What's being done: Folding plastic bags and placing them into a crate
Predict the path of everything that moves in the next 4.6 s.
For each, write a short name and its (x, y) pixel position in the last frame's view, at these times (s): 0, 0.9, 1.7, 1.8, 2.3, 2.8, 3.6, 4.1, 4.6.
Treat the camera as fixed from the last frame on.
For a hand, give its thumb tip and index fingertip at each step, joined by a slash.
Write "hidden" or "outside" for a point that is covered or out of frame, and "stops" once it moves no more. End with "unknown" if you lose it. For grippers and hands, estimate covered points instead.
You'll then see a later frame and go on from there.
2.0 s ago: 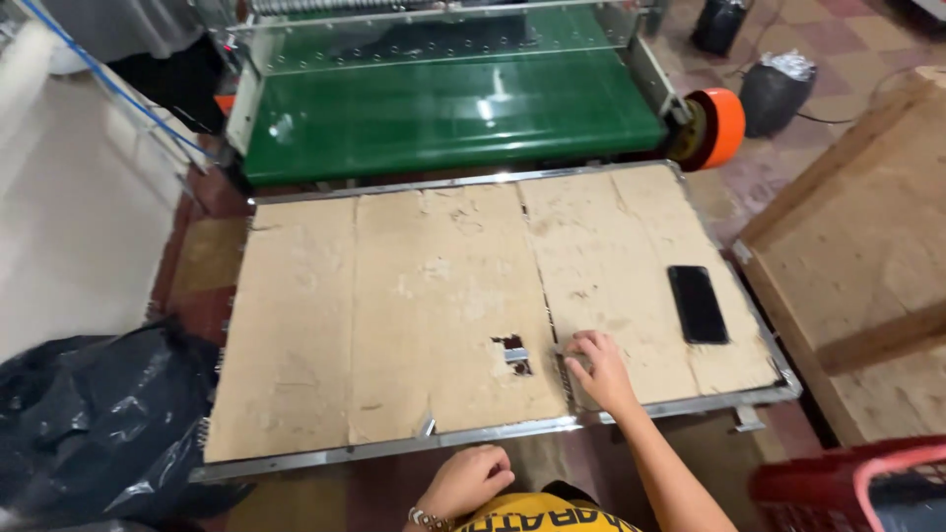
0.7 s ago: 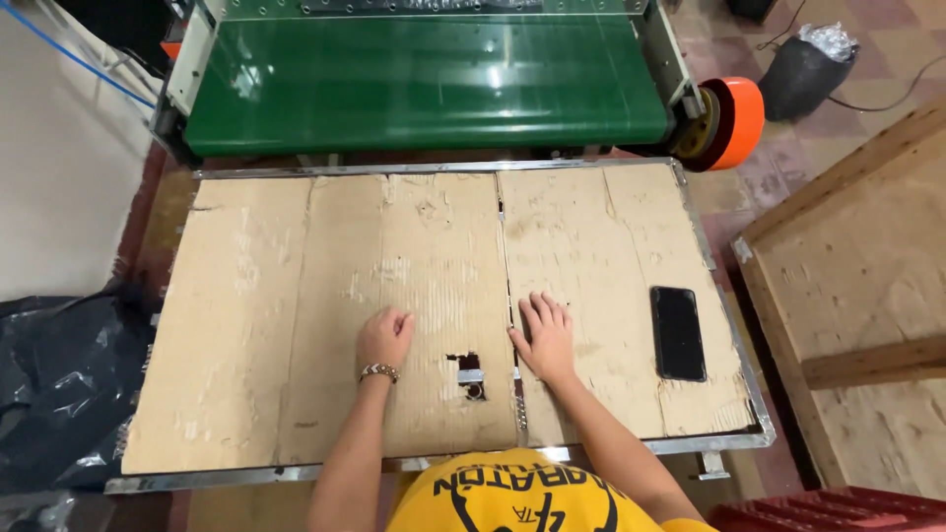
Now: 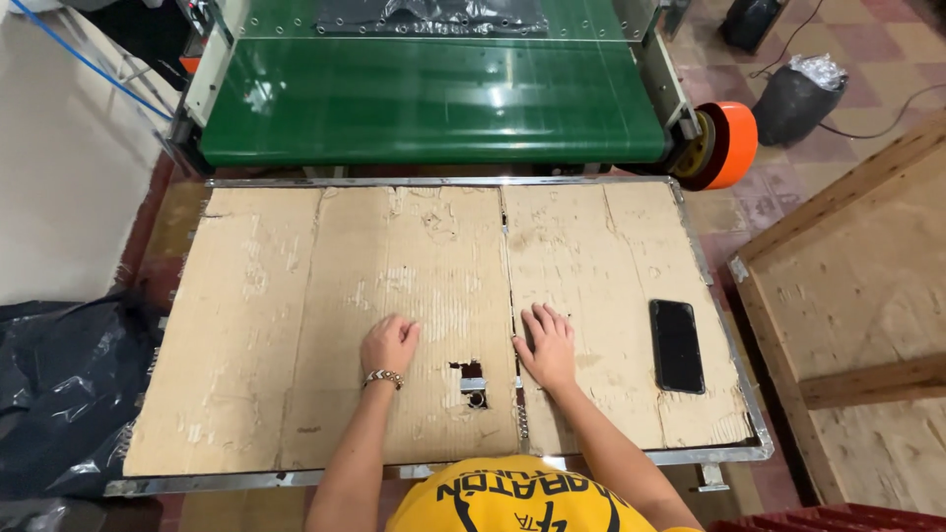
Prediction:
dark gray plastic bag: (432, 16) hidden (420, 88) (421, 109) (411, 210) (418, 270) (430, 226) (431, 246) (433, 245)
left hand: (419, 325)/(406, 334) (424, 251)/(422, 257) (372, 163)/(396, 172) (379, 176)/(392, 183) (337, 264)/(343, 272) (261, 141)/(262, 136) (270, 367)/(259, 380) (350, 339)/(327, 329) (450, 266)/(441, 235)
right hand: (513, 338)/(522, 312) (511, 339)/(521, 311) (516, 331)/(524, 305) (520, 326)/(525, 307) (586, 282)/(613, 255) (653, 394)/(654, 377) (612, 338)/(620, 322) (550, 355)/(560, 323) (514, 204)/(527, 182)

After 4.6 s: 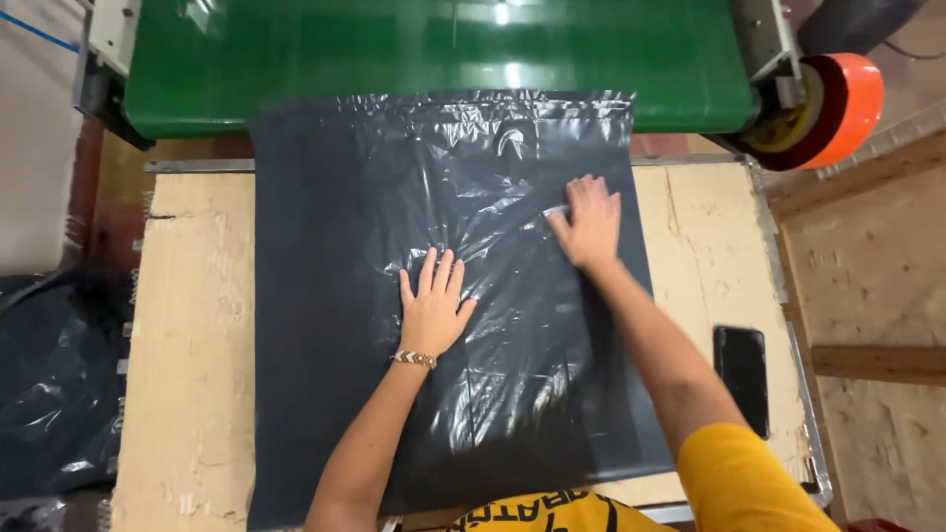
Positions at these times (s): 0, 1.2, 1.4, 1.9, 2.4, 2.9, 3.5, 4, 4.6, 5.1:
dark gray plastic bag: (455, 296) (457, 353) (463, 363) (449, 357) (447, 339) (457, 388) (463, 400) (473, 397) (473, 390) (490, 415)
left hand: (473, 306)/(461, 266) (254, 263)/(246, 250) (261, 280)/(231, 266) (344, 270)/(325, 233) (264, 252)/(263, 247) (297, 477)/(299, 479) (486, 442)/(476, 398) (479, 375)/(466, 334) (360, 453)/(315, 400) (435, 525)/(423, 518)
right hand: (550, 213)/(568, 184) (628, 274)/(627, 265) (653, 268)/(632, 263) (551, 275)/(555, 234) (651, 229)/(653, 229) (649, 434)/(648, 430) (465, 460)/(470, 394) (463, 387)/(484, 329) (584, 372)/(614, 330) outside/(422, 498)

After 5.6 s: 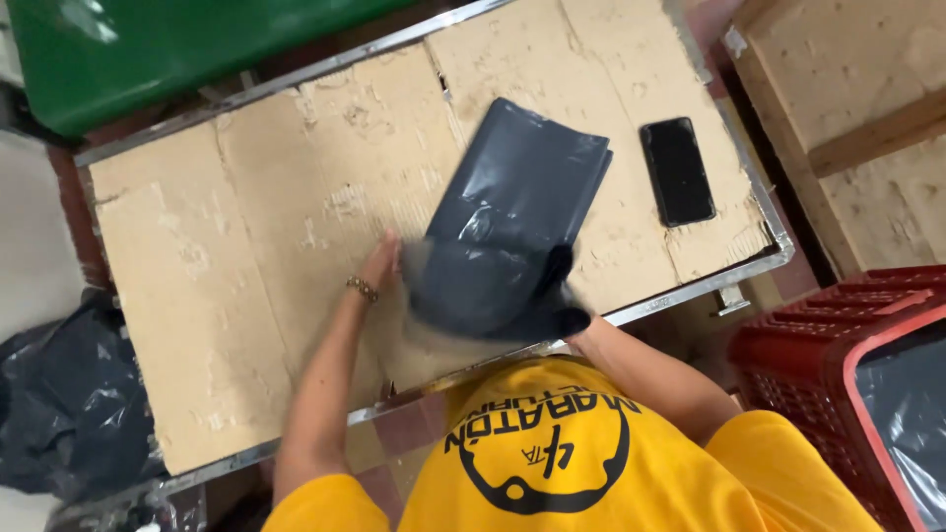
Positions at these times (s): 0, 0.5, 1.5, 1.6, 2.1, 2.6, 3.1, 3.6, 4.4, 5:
dark gray plastic bag: (510, 222) (530, 203) (525, 225) (534, 234) outside outside outside outside outside outside
left hand: (397, 227)/(422, 262) (440, 239)/(425, 247) (492, 169)/(472, 154) (497, 170)/(485, 151) (756, 325)/(753, 294) outside/(945, 376) (912, 381)/(898, 362) (864, 489)/(845, 448) outside/(929, 501) (648, 436)/(632, 432)
right hand: (511, 272)/(503, 288) (542, 278)/(539, 278) (537, 308)/(561, 284) (552, 310)/(579, 287) (896, 439)/(861, 410) outside outside (928, 387)/outside (938, 375)/outside (807, 337)/(798, 320)

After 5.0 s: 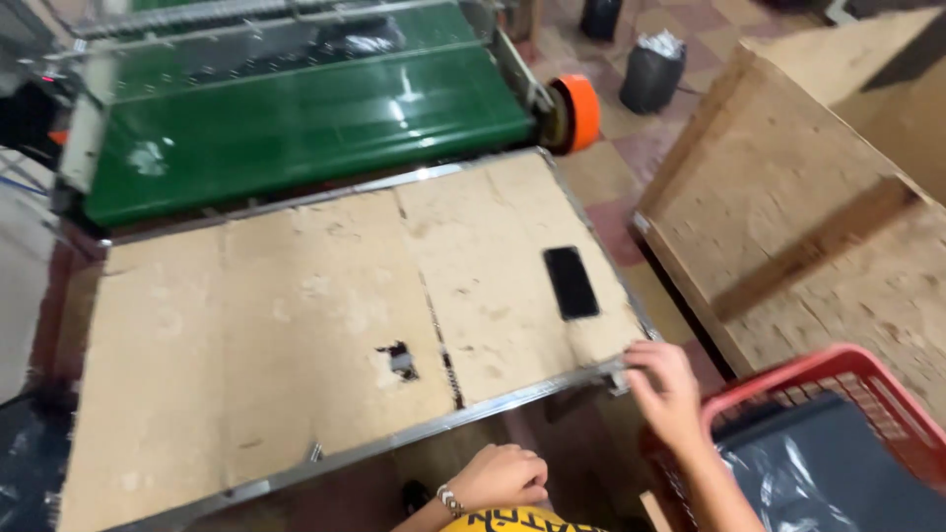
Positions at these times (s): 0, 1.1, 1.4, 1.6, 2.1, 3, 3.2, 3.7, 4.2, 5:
dark gray plastic bag: (288, 49) (288, 49) (288, 49) (288, 49) (288, 49) (288, 49) (288, 49) (288, 49) (288, 49) (316, 131)
left hand: (542, 492)/(529, 491) (295, 329)/(293, 337) (298, 330)/(292, 342) (299, 329)/(292, 344) (299, 329)/(294, 341) (297, 330)/(289, 343) (296, 331)/(289, 344) (296, 331)/(289, 345) (292, 272)/(297, 283) (255, 208)/(279, 211)
right hand: (631, 372)/(626, 362) (414, 313)/(434, 282) (413, 311)/(436, 282) (413, 311)/(436, 283) (413, 312)/(435, 284) (414, 311)/(435, 285) (416, 313)/(435, 286) (399, 301)/(420, 266) (401, 298)/(422, 267) (407, 300)/(423, 266)

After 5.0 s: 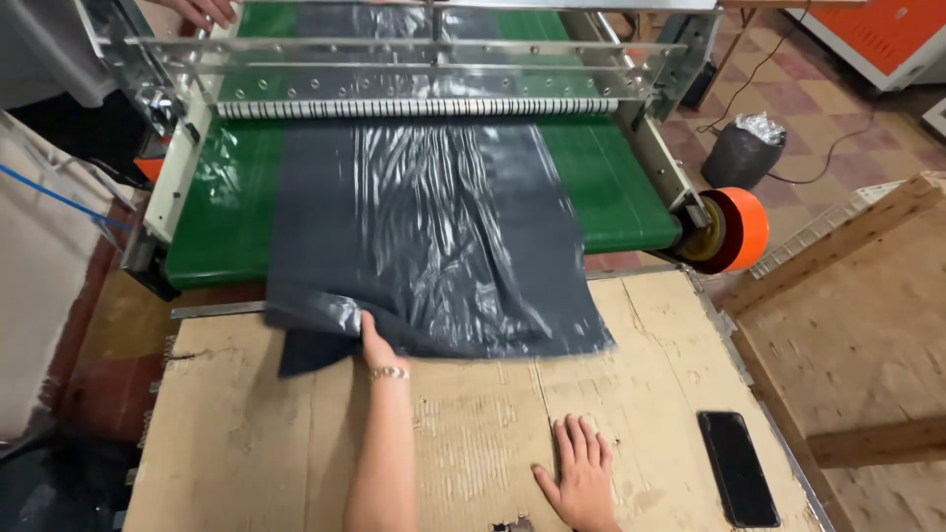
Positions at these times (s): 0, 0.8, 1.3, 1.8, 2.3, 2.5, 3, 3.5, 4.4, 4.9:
dark gray plastic bag: (429, 207) (438, 463) (437, 482) (436, 358) (423, 413) (430, 466) (434, 461) (434, 432) (441, 409) (446, 465)
right hand: (534, 467)/(557, 423) outside outside (620, 415)/(624, 420) (657, 469)/(664, 443) outside/(677, 510) (533, 502)/(556, 454) (455, 400)/(459, 367) (573, 306)/(576, 294) (602, 378)/(590, 371)

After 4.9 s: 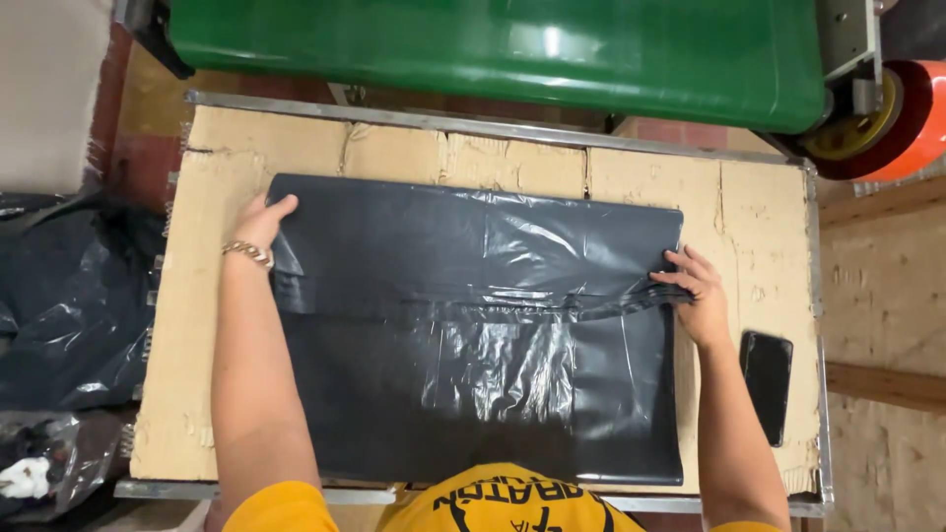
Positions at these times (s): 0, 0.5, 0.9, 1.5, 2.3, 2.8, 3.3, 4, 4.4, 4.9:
dark gray plastic bag: (476, 332) (458, 331) (467, 334) (461, 369) (464, 386) (468, 377) (474, 361) (493, 426) (560, 395) (569, 398)
left hand: (295, 193)/(287, 187) (451, 227)/(435, 183) (333, 202)/(325, 179) (271, 378)/(273, 385) (462, 439)/(455, 387) (500, 370)/(498, 323) (362, 347)/(331, 294) (441, 481)/(433, 462) (464, 350)/(461, 349) (470, 369)/(462, 370)
right hand: (665, 281)/(655, 272) (520, 233)/(534, 192) (621, 224)/(628, 205) (681, 398)/(684, 397) (443, 443)/(460, 381) (465, 362)/(497, 309) (575, 344)/(618, 307) (410, 519)/(413, 467) (561, 456)/(536, 442) (546, 475)/(538, 476)

